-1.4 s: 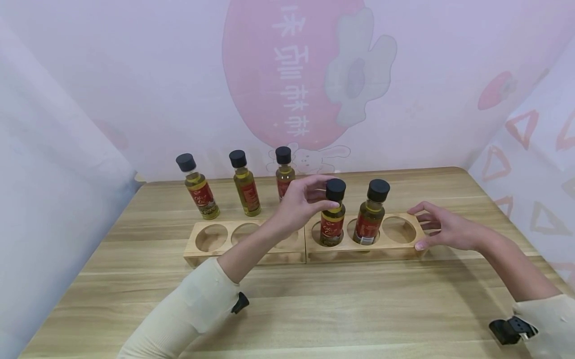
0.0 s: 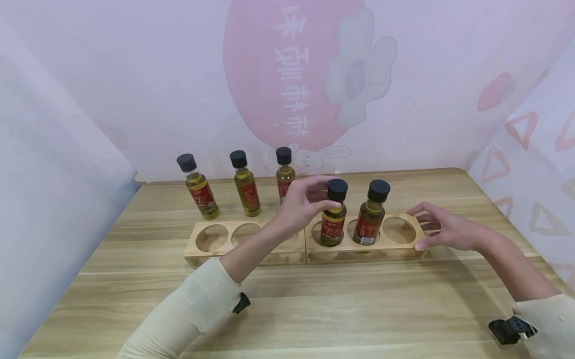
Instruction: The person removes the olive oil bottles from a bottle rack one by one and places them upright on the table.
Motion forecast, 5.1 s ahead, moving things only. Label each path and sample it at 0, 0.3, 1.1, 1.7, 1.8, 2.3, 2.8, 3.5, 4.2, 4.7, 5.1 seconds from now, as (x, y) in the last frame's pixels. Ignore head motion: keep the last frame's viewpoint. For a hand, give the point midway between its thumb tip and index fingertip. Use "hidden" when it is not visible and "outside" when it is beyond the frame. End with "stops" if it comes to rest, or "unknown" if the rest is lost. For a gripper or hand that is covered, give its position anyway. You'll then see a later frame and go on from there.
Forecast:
olive oil bottle with black cap and red label: (333, 216) (334, 214) (332, 207) (333, 199) (332, 197) (332, 188) (330, 179) (331, 177) (335, 180) (335, 183) (335, 184)
left hand: (330, 192) (329, 188) (327, 176) (326, 165) (326, 163) (326, 152) (324, 144) (324, 146) (328, 153) (329, 158) (329, 159)

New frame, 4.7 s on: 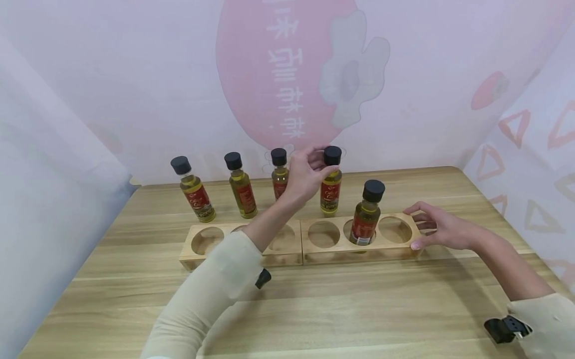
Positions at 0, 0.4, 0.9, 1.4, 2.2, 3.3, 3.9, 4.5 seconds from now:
left hand: (324, 158) (324, 159) (323, 159) (324, 157) (326, 155) (325, 153) (317, 157) (337, 179)

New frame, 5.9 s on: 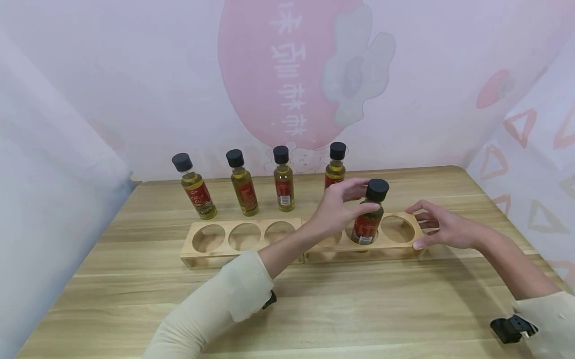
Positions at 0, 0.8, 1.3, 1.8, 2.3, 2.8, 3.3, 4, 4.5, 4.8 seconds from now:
olive oil bottle with black cap and red label: (369, 215) (369, 215) (369, 215) (370, 212) (372, 209) (371, 205) (374, 199) (376, 188) (374, 185) (373, 181)
left hand: (364, 193) (369, 194) (369, 194) (370, 189) (373, 185) (374, 178) (375, 170) (373, 159) (370, 154) (368, 151)

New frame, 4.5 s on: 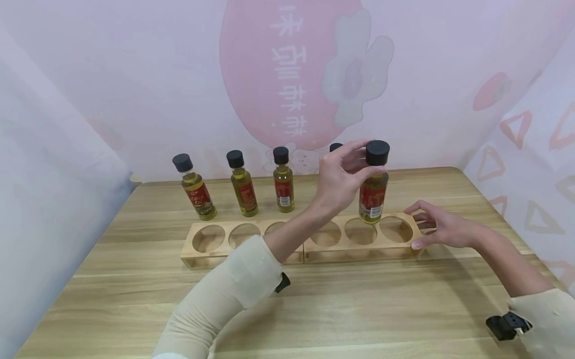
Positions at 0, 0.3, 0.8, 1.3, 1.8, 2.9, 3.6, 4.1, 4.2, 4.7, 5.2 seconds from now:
left hand: (369, 155) (367, 152) (366, 151) (367, 153) (368, 153) (376, 155) (368, 152) (373, 153) (373, 154) (363, 166) (345, 192)

